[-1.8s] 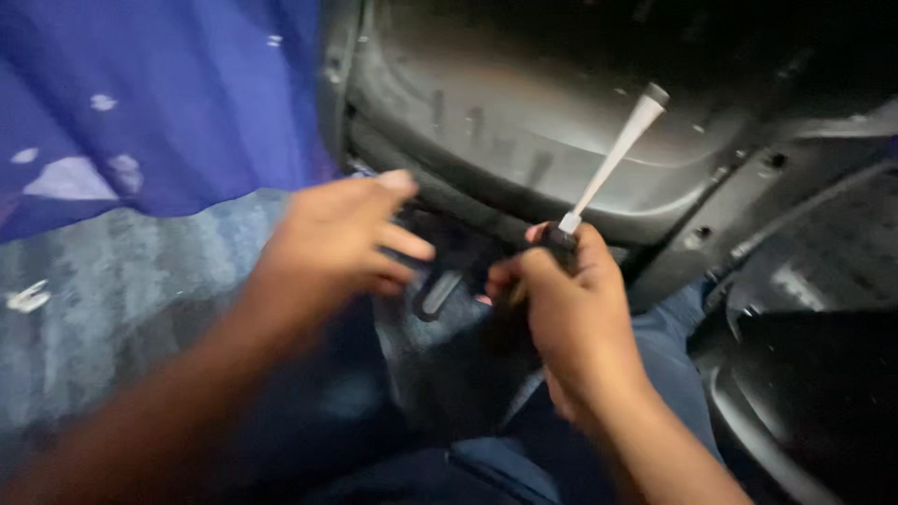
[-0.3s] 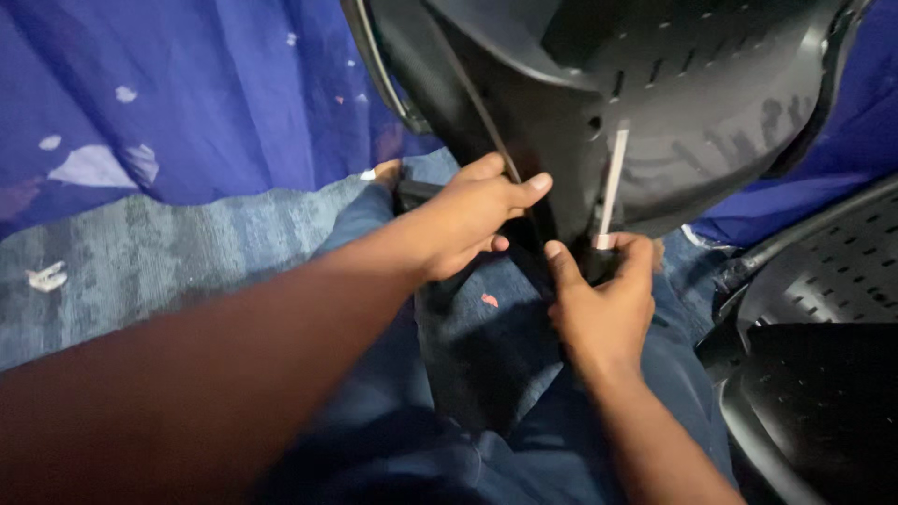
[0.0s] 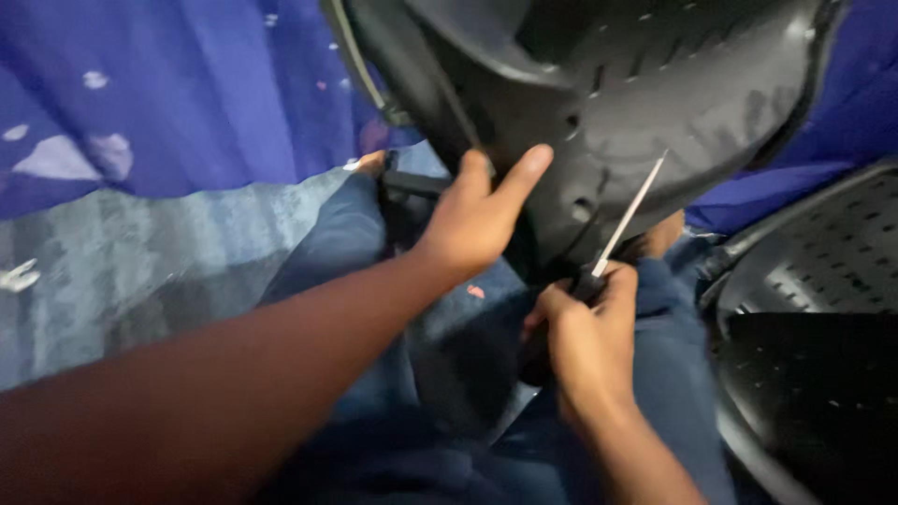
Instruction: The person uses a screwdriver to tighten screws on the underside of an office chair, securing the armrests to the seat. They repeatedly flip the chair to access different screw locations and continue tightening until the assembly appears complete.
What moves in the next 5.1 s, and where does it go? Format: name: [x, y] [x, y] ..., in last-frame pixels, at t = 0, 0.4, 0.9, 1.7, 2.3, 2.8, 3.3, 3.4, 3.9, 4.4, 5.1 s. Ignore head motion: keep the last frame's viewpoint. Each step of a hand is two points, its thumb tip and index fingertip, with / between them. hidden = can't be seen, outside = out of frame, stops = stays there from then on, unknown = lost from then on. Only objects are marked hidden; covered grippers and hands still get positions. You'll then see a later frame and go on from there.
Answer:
black-handled screwdriver: [593, 278] [584, 272] [584, 250] [556, 262] [570, 268] [561, 261] [563, 250] [571, 252] [544, 248] [569, 234] [543, 245]
black office chair with armrests: [617, 105] [621, 84] [590, 87] [565, 111] [615, 102] [604, 93] [601, 92] [611, 91] [609, 78] [590, 76] [571, 61]
left hand: [543, 156]/[502, 172] [517, 171]/[479, 201] [497, 172]/[483, 185] [475, 179]/[494, 188] [474, 161]/[392, 105] [475, 143]/[449, 15] [479, 133]/[450, 20] [488, 133]/[447, 37] [492, 128]/[448, 27] [487, 132]/[447, 37] [481, 135]/[452, 41]
right hand: [546, 294]/[575, 272] [556, 305]/[568, 272] [588, 264]/[606, 231] [555, 284]/[557, 257] [568, 310]/[581, 257] [595, 276]/[563, 251] [581, 256]/[560, 236] [597, 274]/[571, 248] [558, 279]/[562, 245] [612, 251]/[574, 292] [554, 258]/[532, 238]

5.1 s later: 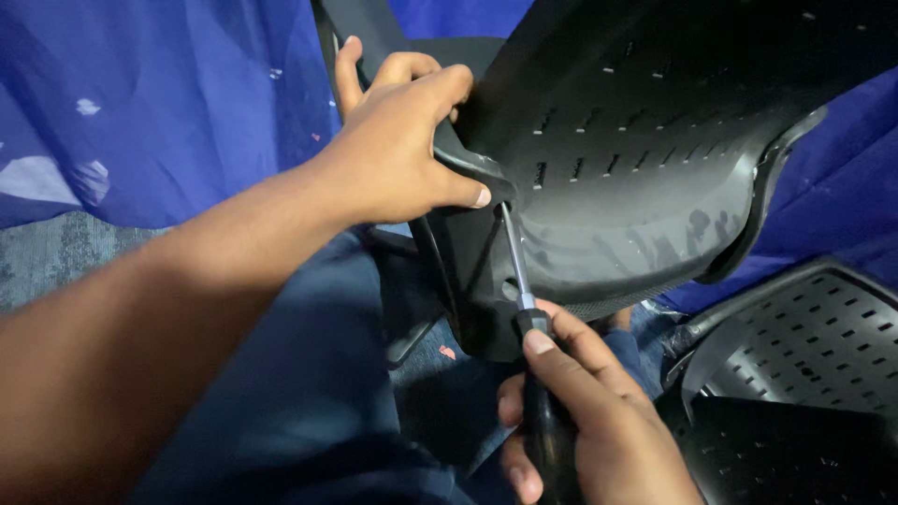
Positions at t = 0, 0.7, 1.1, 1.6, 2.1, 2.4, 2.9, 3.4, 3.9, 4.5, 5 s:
black-handled screwdriver: [532, 320] [533, 344] [535, 368] [535, 375] [531, 374] [527, 369] [525, 366] [524, 370] [522, 365] [534, 335] [542, 344]
left hand: [481, 205]/[464, 116] [485, 204]/[461, 112] [483, 217]/[456, 128] [492, 219]/[459, 135] [503, 206]/[464, 119] [502, 203]/[458, 121] [504, 203]/[460, 119] [505, 205]/[458, 121] [512, 208]/[470, 126] [514, 198]/[464, 128] [516, 199]/[467, 121]
right hand: [542, 338]/[521, 309] [530, 342]/[495, 387] [528, 398]/[494, 369] [566, 405]/[511, 380] [557, 404]/[511, 383] [554, 404]/[506, 382] [552, 403]/[503, 379] [556, 402]/[516, 388] [545, 400]/[511, 387] [557, 355]/[503, 349] [536, 361]/[541, 357]

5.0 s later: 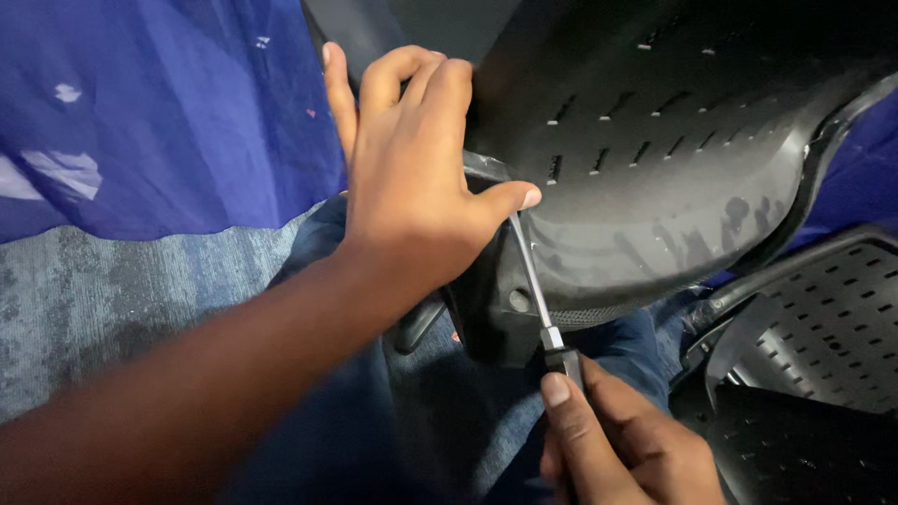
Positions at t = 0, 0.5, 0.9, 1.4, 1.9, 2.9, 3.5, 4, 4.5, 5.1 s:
black-handled screwdriver: [560, 356] [551, 354] [546, 348] [547, 344] [528, 315] [536, 289] [567, 297] [545, 309] [553, 332] [538, 297]
black office chair with armrests: [589, 161] [588, 162] [590, 159] [595, 159] [618, 143] [602, 127] [613, 131] [609, 137] [589, 114] [591, 89]
left hand: [532, 195]/[471, 102] [519, 201]/[453, 82] [521, 198]/[455, 80] [515, 196]/[456, 71] [453, 192]/[454, 26] [489, 165]/outside [487, 165]/[463, 2] [474, 178]/outside [436, 144]/[450, 149] [444, 112]/[428, 119]
right hand: [553, 379]/[559, 369] [550, 377]/[537, 370] [587, 378]/[498, 365] [595, 381]/[515, 348] [564, 352]/[529, 340] [568, 315]/[512, 311] [612, 324]/[585, 289] [584, 348]/[525, 311] [556, 395]/[578, 321] [534, 332]/[552, 274]

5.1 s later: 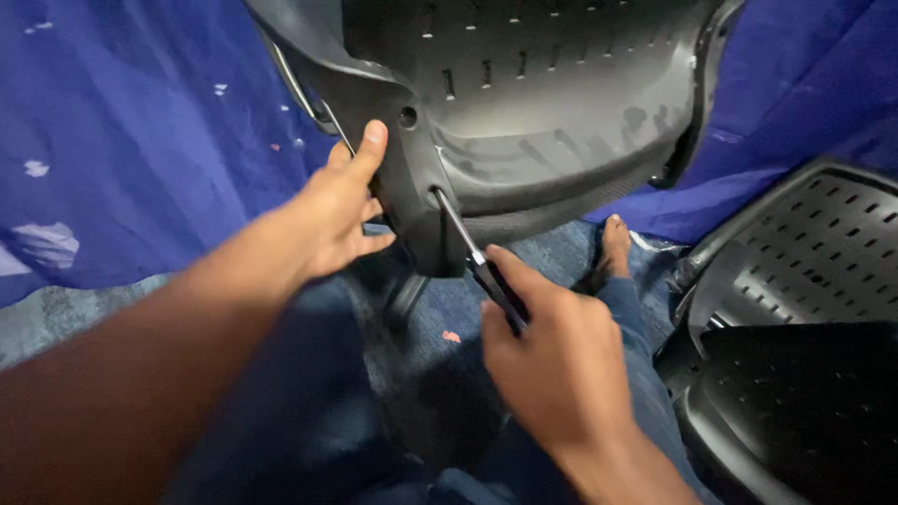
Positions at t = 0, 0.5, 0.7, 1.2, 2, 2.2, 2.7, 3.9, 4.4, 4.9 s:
black-handled screwdriver: [484, 269] [470, 262] [462, 257] [469, 255] [457, 252] [462, 255] [465, 255] [483, 275] [471, 207] [468, 225]
black office chair with armrests: [505, 84] [500, 72] [496, 61] [507, 70] [492, 70] [492, 69] [499, 68] [509, 61] [517, 67] [517, 76]
left hand: [377, 126]/[372, 138] [383, 169]/[376, 175] [401, 187]/[386, 169] [431, 241]/[392, 182] [403, 221]/[394, 200] [404, 221]/[393, 200] [396, 209]/[386, 201] [389, 114]/outside [376, 136]/[364, 13] [390, 147]/[368, 14]
right hand: [485, 300]/[494, 246] [469, 291]/[480, 240] [463, 290]/[470, 230] [463, 284]/[478, 231] [468, 276]/[468, 276] [457, 291]/[479, 238] [462, 299]/[480, 264] [508, 293]/[489, 285] [472, 223]/[467, 215] [468, 263]/[483, 198]

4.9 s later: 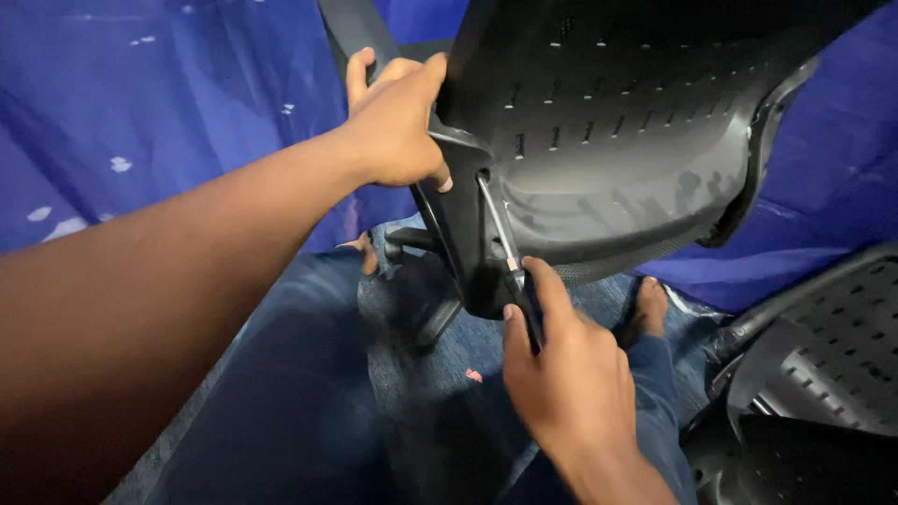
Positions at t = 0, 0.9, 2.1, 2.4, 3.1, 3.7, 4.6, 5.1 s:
black-handled screwdriver: [515, 276] [524, 266] [534, 297] [540, 298] [595, 337] [634, 253] [814, 175] [778, 221]
black office chair with armrests: [572, 136] [565, 138] [576, 146] [575, 145] [580, 151] [597, 137] [550, 162] [546, 145]
left hand: [443, 190]/[438, 70] [460, 191]/[449, 71] [471, 213]/[462, 93] [472, 215]/[460, 108] [489, 210]/[484, 96] [462, 103]/[406, 70] [397, 202]/[386, 178] [363, 52]/[305, 25]
right hand: [512, 314]/[532, 251] [511, 284]/[525, 235] [530, 327]/[547, 271] [534, 306]/[550, 267] [596, 348]/[590, 338] [626, 280]/[632, 247] [769, 234]/[788, 178] [735, 282]/[768, 246]

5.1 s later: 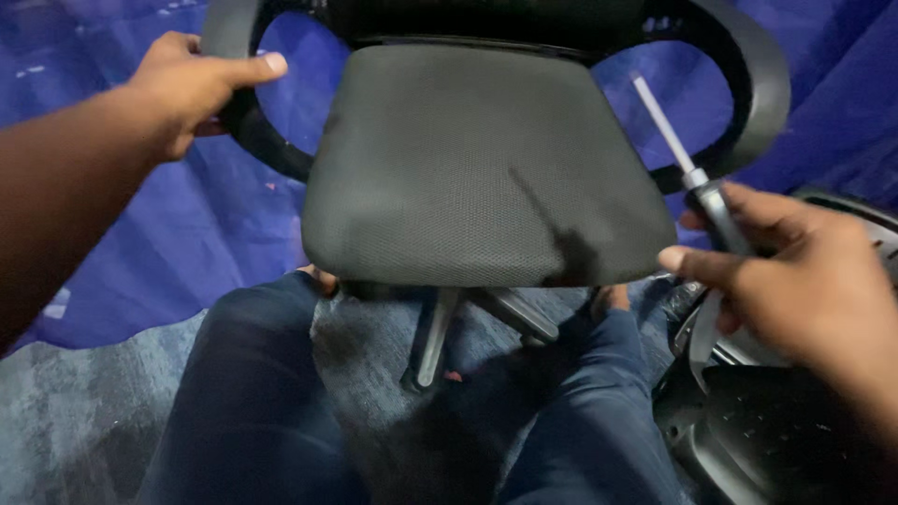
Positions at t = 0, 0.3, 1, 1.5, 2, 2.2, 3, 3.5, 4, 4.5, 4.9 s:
black-handled screwdriver: [706, 196] [643, 254] [459, 147] [542, 199] [589, 166] [620, 166] [550, 289] [403, 298] [414, 311] [430, 312] [402, 281]
black office chair with armrests: [484, 140] [482, 147] [499, 133] [475, 133] [490, 144] [492, 144] [519, 150] [522, 168] [521, 167] [521, 163] [517, 153]
left hand: [275, 67]/[207, 42] [288, 100]/[239, 63] [433, 258]/[346, 127] [273, 241]/[278, 207] [377, 199]/[325, 113] [356, 211]/[330, 135] [427, 265]/[473, 263] [398, 320]/[392, 366] [420, 321]/[398, 367] [402, 317]/[434, 358] [395, 310]/[387, 293]
right hand: [674, 260]/[700, 220] [616, 313]/[622, 276] [420, 203]/[436, 166] [491, 268]/[550, 133] [552, 243]/[612, 175] [597, 252]/[653, 200] [538, 327]/[508, 281] [607, 241]/[611, 207] [587, 220]/[623, 210] [587, 219]/[637, 226] [591, 218]/[642, 237]

